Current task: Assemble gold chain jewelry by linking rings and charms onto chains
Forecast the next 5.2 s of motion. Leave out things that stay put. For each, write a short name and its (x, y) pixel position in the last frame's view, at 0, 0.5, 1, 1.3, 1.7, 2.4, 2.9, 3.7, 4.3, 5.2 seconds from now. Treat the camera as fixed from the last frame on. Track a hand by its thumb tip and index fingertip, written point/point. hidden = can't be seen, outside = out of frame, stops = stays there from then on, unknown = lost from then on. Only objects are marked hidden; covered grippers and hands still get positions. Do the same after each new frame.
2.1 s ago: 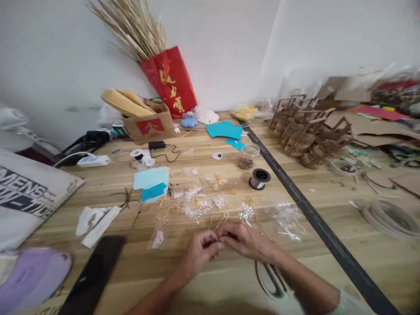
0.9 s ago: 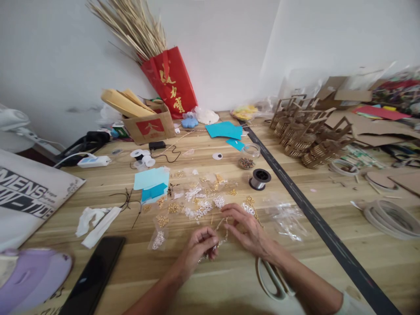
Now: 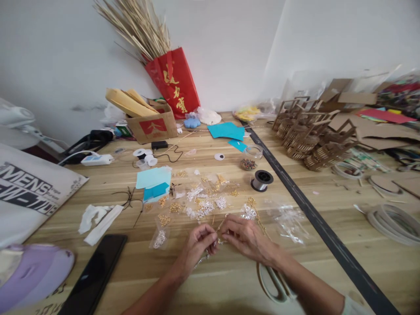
right hand: (223, 235)/(222, 240) (223, 235)/(222, 241) (222, 237)/(221, 242) (221, 237)/(221, 243) (219, 243)/(215, 246) (223, 236)/(220, 238) (220, 241)/(216, 242) (220, 241)/(214, 242) (220, 239)/(215, 243) (219, 243)/(216, 243)

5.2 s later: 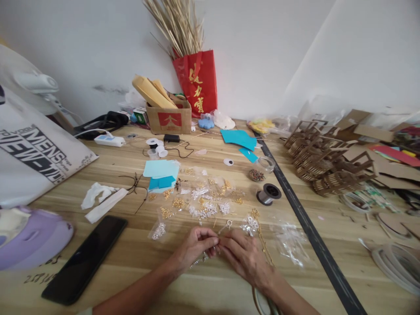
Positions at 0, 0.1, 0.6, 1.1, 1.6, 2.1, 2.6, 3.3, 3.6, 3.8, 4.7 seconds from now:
gold chain with beads and charms: (213, 251) (214, 251) (214, 250) (215, 249) (215, 250) (215, 248) (216, 246) (217, 252) (217, 253) (217, 253) (224, 248)
left hand: (222, 239)/(218, 248) (223, 240)/(217, 248) (223, 241)/(218, 246) (218, 240)/(219, 245) (218, 241)/(221, 245) (218, 238)/(220, 243) (221, 233)/(217, 242) (222, 240)/(217, 252) (222, 240)/(218, 252) (221, 240)/(217, 252) (222, 248)/(220, 246)
right hand: (223, 247)/(217, 246) (222, 248)/(217, 247) (222, 241)/(219, 242) (226, 238)/(223, 242) (222, 243)/(221, 245) (224, 236)/(222, 243) (226, 232)/(227, 237) (223, 240)/(226, 243) (220, 246)/(222, 248) (218, 247)/(221, 250) (225, 235)/(225, 241)

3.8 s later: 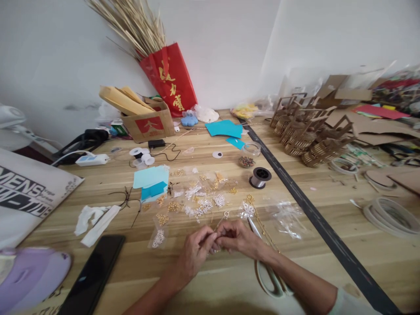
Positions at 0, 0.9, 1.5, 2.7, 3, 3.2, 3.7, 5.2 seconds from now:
gold chain with beads and charms: (215, 248) (221, 241) (221, 241) (216, 246) (215, 245) (211, 244) (212, 241) (217, 245)
left hand: (217, 235)/(216, 246) (220, 241)/(218, 240) (219, 243)/(218, 245) (224, 241)/(219, 246) (222, 237)/(216, 245) (219, 231)/(214, 240) (219, 229)/(213, 238) (225, 242)/(221, 248)
right hand: (214, 242)/(218, 244) (218, 229)/(221, 234) (218, 229)/(222, 234) (216, 233)/(219, 239) (220, 226)/(219, 231) (221, 225)/(222, 232) (224, 223)/(228, 228) (218, 230)/(220, 236)

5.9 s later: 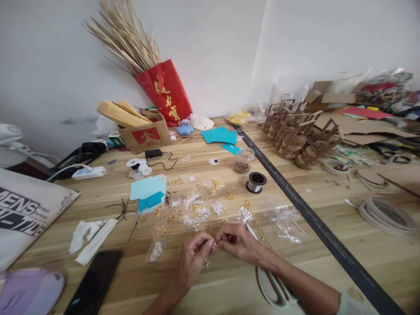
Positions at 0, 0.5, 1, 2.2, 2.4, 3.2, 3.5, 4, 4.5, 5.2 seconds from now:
right hand: (219, 243)/(218, 249) (216, 237)/(218, 242) (217, 236)/(219, 241) (211, 250)/(215, 245) (210, 249)/(218, 248) (213, 245)/(218, 247) stops

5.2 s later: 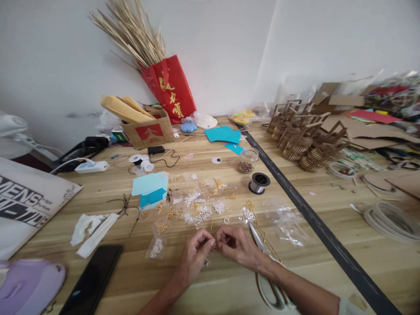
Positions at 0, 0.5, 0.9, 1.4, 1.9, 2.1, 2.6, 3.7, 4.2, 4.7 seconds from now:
right hand: (217, 246)/(220, 249) (216, 244)/(219, 247) (217, 244)/(219, 247) (217, 241)/(217, 245) (220, 240)/(217, 238) (223, 240)/(222, 244) (222, 229)/(225, 236) (222, 231)/(228, 235) (218, 241)/(218, 241) (214, 249)/(219, 253)

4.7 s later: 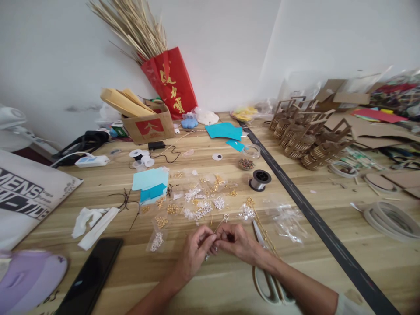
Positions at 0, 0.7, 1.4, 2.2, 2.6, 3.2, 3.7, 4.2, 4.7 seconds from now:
left hand: (219, 235)/(215, 244) (223, 241)/(216, 241) (221, 238)/(217, 246) (223, 244)/(214, 250) (223, 245)/(217, 252) (224, 246)/(218, 250) (222, 240)/(218, 249) (222, 241)/(219, 249) (220, 236)/(215, 244)
right hand: (213, 244)/(218, 247) (216, 241)/(220, 243) (217, 235)/(220, 238) (217, 239)/(222, 245) (217, 236)/(220, 243) (216, 236)/(219, 245) (218, 232)/(220, 239) (218, 233)/(220, 239) (217, 235)/(217, 233)

